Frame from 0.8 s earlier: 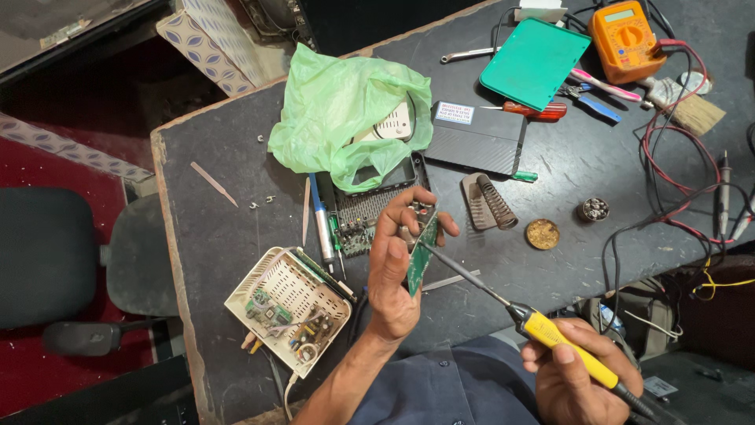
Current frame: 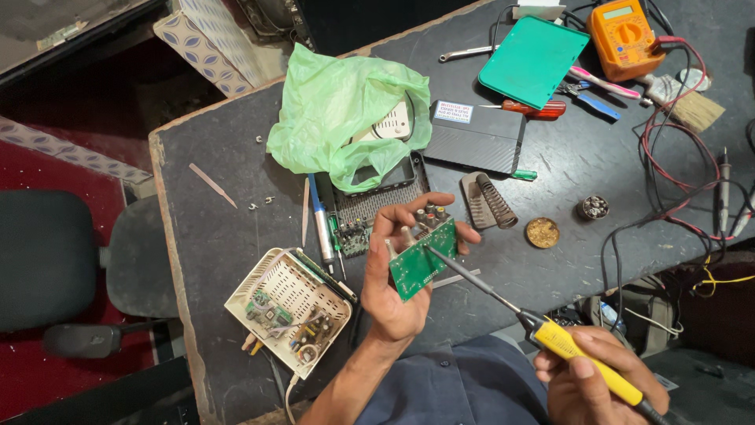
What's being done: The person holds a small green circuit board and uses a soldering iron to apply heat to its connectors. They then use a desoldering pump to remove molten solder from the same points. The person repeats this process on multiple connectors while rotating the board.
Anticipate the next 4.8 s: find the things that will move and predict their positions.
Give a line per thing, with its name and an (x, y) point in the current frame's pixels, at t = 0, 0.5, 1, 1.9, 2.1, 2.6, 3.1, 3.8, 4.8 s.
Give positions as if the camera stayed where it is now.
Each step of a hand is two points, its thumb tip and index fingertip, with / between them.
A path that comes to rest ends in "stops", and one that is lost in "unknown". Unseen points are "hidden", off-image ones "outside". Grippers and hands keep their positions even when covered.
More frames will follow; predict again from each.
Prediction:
yellow-handled soldering iron: (557, 341) (557, 342) (557, 346) (570, 324) (573, 321) (574, 319) (574, 324) (569, 329) (578, 305)
left hand: (372, 237)/(415, 223) (375, 237)/(416, 224) (382, 244)/(417, 222) (385, 243)/(427, 231) (388, 244)/(430, 231) (387, 243)/(426, 233) (393, 236)/(411, 224) (387, 218)/(428, 226) (404, 212)/(430, 222)
right hand: (586, 361)/(580, 343) (586, 359)/(580, 344) (582, 362)/(585, 338) (596, 342)/(591, 323) (598, 341)/(593, 321) (601, 338)/(595, 317) (605, 343)/(600, 323) (594, 339)/(596, 326) (600, 319)/(592, 300)

